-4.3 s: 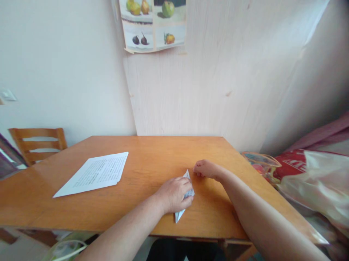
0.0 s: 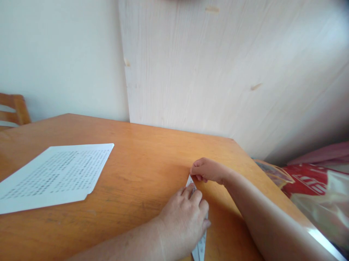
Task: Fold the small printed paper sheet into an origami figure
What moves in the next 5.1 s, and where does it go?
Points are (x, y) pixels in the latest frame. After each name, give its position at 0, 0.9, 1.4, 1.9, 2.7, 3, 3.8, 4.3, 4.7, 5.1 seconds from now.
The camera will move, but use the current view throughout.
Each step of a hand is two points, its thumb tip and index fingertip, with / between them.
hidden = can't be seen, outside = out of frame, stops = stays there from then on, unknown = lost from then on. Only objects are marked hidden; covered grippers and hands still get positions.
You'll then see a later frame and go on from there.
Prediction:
right hand: (194, 175)/(198, 178) (195, 182)/(196, 185) (194, 181)/(196, 184) (194, 176)/(198, 179) (192, 176)/(195, 180) (188, 174)/(196, 174) (189, 179)/(200, 177) (188, 177)/(198, 176) (188, 173)/(198, 175) (187, 178)/(198, 175)

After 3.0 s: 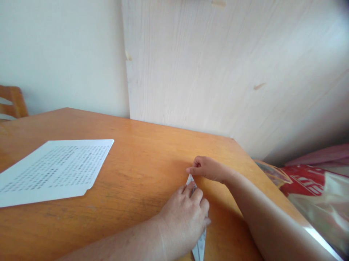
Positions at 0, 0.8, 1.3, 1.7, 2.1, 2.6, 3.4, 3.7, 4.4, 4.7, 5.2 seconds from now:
folded printed paper origami: (197, 214) (196, 213) (195, 212) (193, 211) (193, 211) (192, 211) (193, 210) (192, 210) (192, 208) stops
left hand: (211, 222)/(203, 206) (211, 221)/(202, 205) (211, 222)/(204, 203) (210, 223)/(203, 200) (208, 223)/(202, 201) (206, 224)/(200, 209) (205, 223)/(199, 208) (205, 223)/(201, 208) (209, 233)/(202, 207) (213, 245)/(202, 207) (215, 248)/(204, 207)
right hand: (189, 172)/(196, 173) (189, 177)/(200, 175) (188, 175)/(198, 174) (188, 171)/(198, 173) (187, 176)/(198, 173) (190, 172)/(199, 171) (191, 180)/(201, 178) (191, 172)/(199, 174) (187, 176)/(198, 173) (189, 174)/(199, 173) (188, 184)/(191, 188)

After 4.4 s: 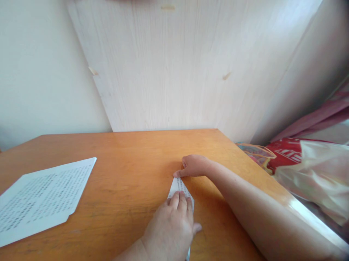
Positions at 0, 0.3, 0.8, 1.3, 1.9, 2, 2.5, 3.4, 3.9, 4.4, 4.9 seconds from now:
left hand: (199, 226)/(191, 202) (204, 236)/(191, 203) (206, 238)/(192, 202) (208, 238)/(195, 233) (169, 205)/(156, 215) (170, 202)/(156, 213) (171, 203)/(156, 210) (177, 206)/(186, 210) (178, 208)/(181, 214) (178, 208)/(186, 213) (174, 209)/(184, 216)
right hand: (173, 177)/(186, 170) (176, 174)/(186, 170) (173, 184)/(176, 187) (174, 191)/(175, 189) (177, 192)/(175, 190) (175, 193)/(175, 190) (172, 200)/(173, 187) (178, 189)/(175, 187) (175, 187)/(182, 181) (175, 181)/(184, 177) (177, 169)/(184, 168)

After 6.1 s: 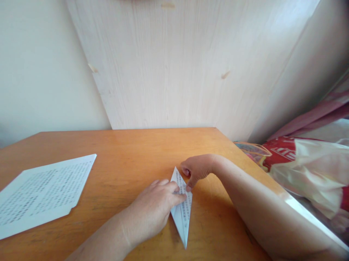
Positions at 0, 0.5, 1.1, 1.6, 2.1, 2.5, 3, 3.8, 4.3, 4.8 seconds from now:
left hand: (177, 203)/(189, 204) (175, 204)/(185, 207) (175, 202)/(186, 207) (172, 202)/(185, 208) (169, 204)/(189, 201) (169, 205)/(189, 201) (170, 205)/(186, 189) (172, 205)/(185, 189) stops
right hand: (189, 192)/(189, 178) (184, 183)/(190, 176) (180, 172)/(187, 173) (180, 171)/(189, 171) (180, 169)/(186, 169) (179, 171)/(184, 170) (180, 172)/(185, 170) (177, 169)/(183, 168) stops

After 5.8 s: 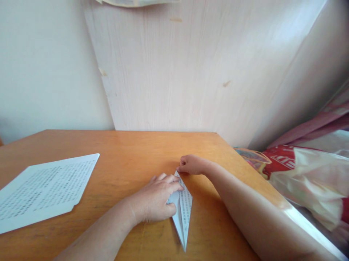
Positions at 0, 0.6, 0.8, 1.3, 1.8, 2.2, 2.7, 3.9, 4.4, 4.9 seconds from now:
left hand: (171, 207)/(186, 192) (171, 206)/(185, 192) (171, 206)/(185, 191) (172, 206)/(184, 192) (171, 205)/(185, 193) (172, 205)/(180, 184) (172, 205)/(183, 188) (173, 205)/(183, 186) (172, 204)/(183, 188) (172, 202)/(183, 189)
right hand: (180, 171)/(185, 172) (184, 175)/(179, 175) (183, 176)/(180, 179) (185, 181)/(182, 181) (186, 182)/(181, 181) (189, 185)/(182, 184) (193, 195)/(190, 196) (186, 250)/(180, 228) outside/(184, 257) outside/(179, 234)

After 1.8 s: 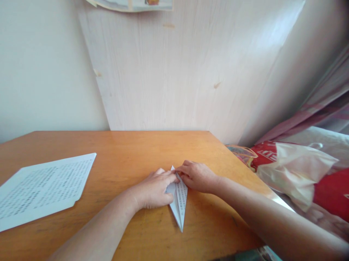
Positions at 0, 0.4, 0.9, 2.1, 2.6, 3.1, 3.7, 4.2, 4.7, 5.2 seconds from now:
folded printed paper origami: (178, 195) (178, 195) (178, 195) (178, 195) (178, 194) (178, 197) (180, 218) (180, 185) (173, 179) (181, 196)
left hand: (169, 196)/(180, 185) (169, 196)/(176, 178) (169, 196)/(179, 181) (170, 196)/(178, 179) (169, 195)/(179, 181) (169, 194)/(179, 182) (174, 191)/(180, 193) (179, 172)/(184, 183) (179, 176)/(179, 176) (177, 194)/(172, 187)
right hand: (182, 176)/(177, 175) (184, 178)/(177, 178) (188, 186)/(185, 188) (183, 231)/(177, 214) (191, 254)/(181, 236) outside/(176, 219) outside/(185, 258) (207, 167)/(205, 175) (192, 164)/(194, 166) (182, 169)/(179, 169)

